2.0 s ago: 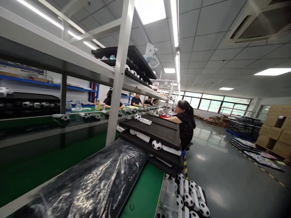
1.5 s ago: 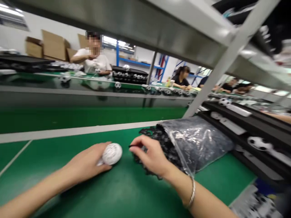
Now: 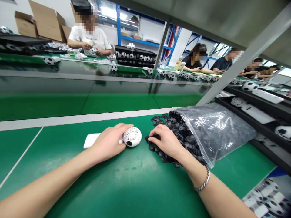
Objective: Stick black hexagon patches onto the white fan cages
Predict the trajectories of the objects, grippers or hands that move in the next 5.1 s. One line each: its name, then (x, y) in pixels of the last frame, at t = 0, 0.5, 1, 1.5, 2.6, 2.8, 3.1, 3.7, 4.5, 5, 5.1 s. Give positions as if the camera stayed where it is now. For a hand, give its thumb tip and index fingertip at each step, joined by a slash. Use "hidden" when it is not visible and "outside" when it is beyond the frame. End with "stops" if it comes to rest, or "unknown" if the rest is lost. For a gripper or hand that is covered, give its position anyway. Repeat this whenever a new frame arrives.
white handheld fan with round cage: (122, 139) (122, 137) (122, 135) (122, 135) (121, 135) (121, 136) (121, 136) (121, 135) (129, 131) stops
black hexagon patch: (129, 143) (127, 144) (126, 141) (126, 141) (124, 145) (123, 145) (123, 145) (123, 143) hidden hidden hidden
black hexagon patch: (147, 139) (147, 139) (146, 140) (144, 141) (135, 145) (134, 146) (133, 146) (132, 144) (126, 143) stops
left hand: (124, 141)/(133, 126) (122, 139)/(135, 125) (120, 138)/(135, 126) (121, 138)/(134, 126) (138, 149)/(136, 129) (137, 150)/(136, 130) (135, 150)/(137, 131) (135, 148)/(136, 131) (133, 148)/(138, 129) (129, 148)/(138, 131) (130, 148)/(138, 131)
right hand: (150, 138)/(150, 137) (148, 141)/(148, 140) (152, 133)/(147, 130) (146, 140)/(143, 138) (139, 145)/(138, 145) (138, 146)/(137, 145) (137, 147)/(138, 142) (135, 145)/(139, 135) (150, 135)/(145, 134) (145, 138)/(140, 136) (144, 138)/(141, 137)

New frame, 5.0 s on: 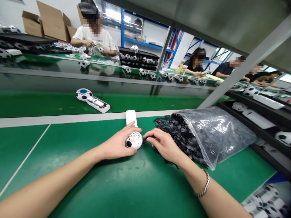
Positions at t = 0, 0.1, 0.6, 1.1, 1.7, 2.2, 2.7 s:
black hexagon patch: (145, 140) (145, 140) (139, 143) (138, 142) (134, 143) (126, 142) (127, 143)
black hexagon patch: hidden hidden hidden hidden (144, 142) (138, 139) (136, 142)
left hand: (133, 148)/(142, 132) (134, 149)/(142, 132) (140, 148)/(142, 131) (138, 145)/(142, 133) (134, 146)/(137, 132) (134, 145)/(137, 132) (136, 145)/(138, 134)
right hand: (149, 139)/(144, 137) (148, 139)/(145, 138) (143, 143)/(141, 141) (139, 142)/(143, 141) (146, 142)/(144, 140) (145, 139)/(138, 139) (140, 142)/(137, 141)

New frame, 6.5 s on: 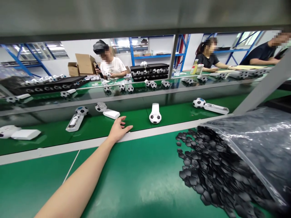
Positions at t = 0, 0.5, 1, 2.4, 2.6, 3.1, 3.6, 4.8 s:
black hexagon patch: hidden hidden (234, 118) (170, 163) (169, 164) (168, 167) (171, 161) (168, 159)
left hand: (131, 126)/(126, 118) (131, 126)/(126, 118) (146, 139)/(149, 128) (175, 173)/(176, 165) (170, 170)/(174, 161) (170, 170)/(172, 162) (172, 168)/(174, 160) (174, 163)/(165, 159)

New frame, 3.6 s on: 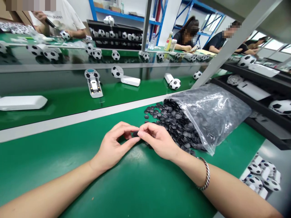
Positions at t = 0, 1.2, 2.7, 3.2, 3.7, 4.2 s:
handful of black hexagon patches: hidden hidden (167, 138) (153, 131) (154, 127) (159, 125)
left hand: (138, 139)/(140, 131) (140, 134)/(132, 132) (141, 142)/(136, 136) (140, 138)/(135, 135) (139, 139)/(135, 135) (140, 141)/(137, 137)
right hand: (139, 133)/(140, 136) (141, 133)/(136, 134) (174, 162)/(172, 131) (147, 136)/(146, 121) (151, 124)/(150, 120) (157, 111)/(156, 115)

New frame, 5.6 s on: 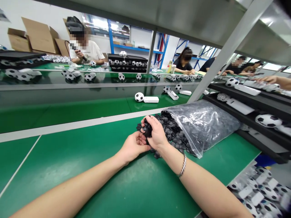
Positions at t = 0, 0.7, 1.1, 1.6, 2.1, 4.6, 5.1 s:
white handheld fan with round cage: hidden hidden hidden hidden hidden (2, 116) (18, 134)
handful of black hexagon patches: (147, 130) (142, 136) (142, 139) (141, 147) hidden hidden hidden
left hand: (153, 147)/(147, 139) (149, 147)/(146, 138) (149, 146)/(146, 137) (145, 139)/(144, 132) (124, 118)/(125, 120) (7, 124)/outside (27, 139)/(25, 131)
right hand: (147, 117)/(147, 121) (143, 120)/(142, 123) (143, 120)/(141, 123) (148, 117)/(142, 123) (114, 176)/(118, 140) unknown

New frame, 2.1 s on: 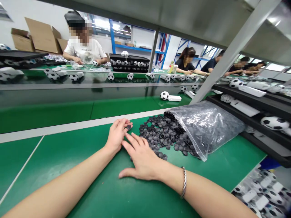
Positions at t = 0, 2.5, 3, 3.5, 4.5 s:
white handheld fan with round cage: hidden (5, 115) (21, 134) (74, 157) (101, 145)
black hexagon patch: hidden hidden hidden (137, 136) (121, 140)
left hand: (127, 119)/(128, 121) (10, 124)/(3, 114) (30, 139)/(28, 131) (79, 176)/(86, 153) (112, 155)/(111, 131)

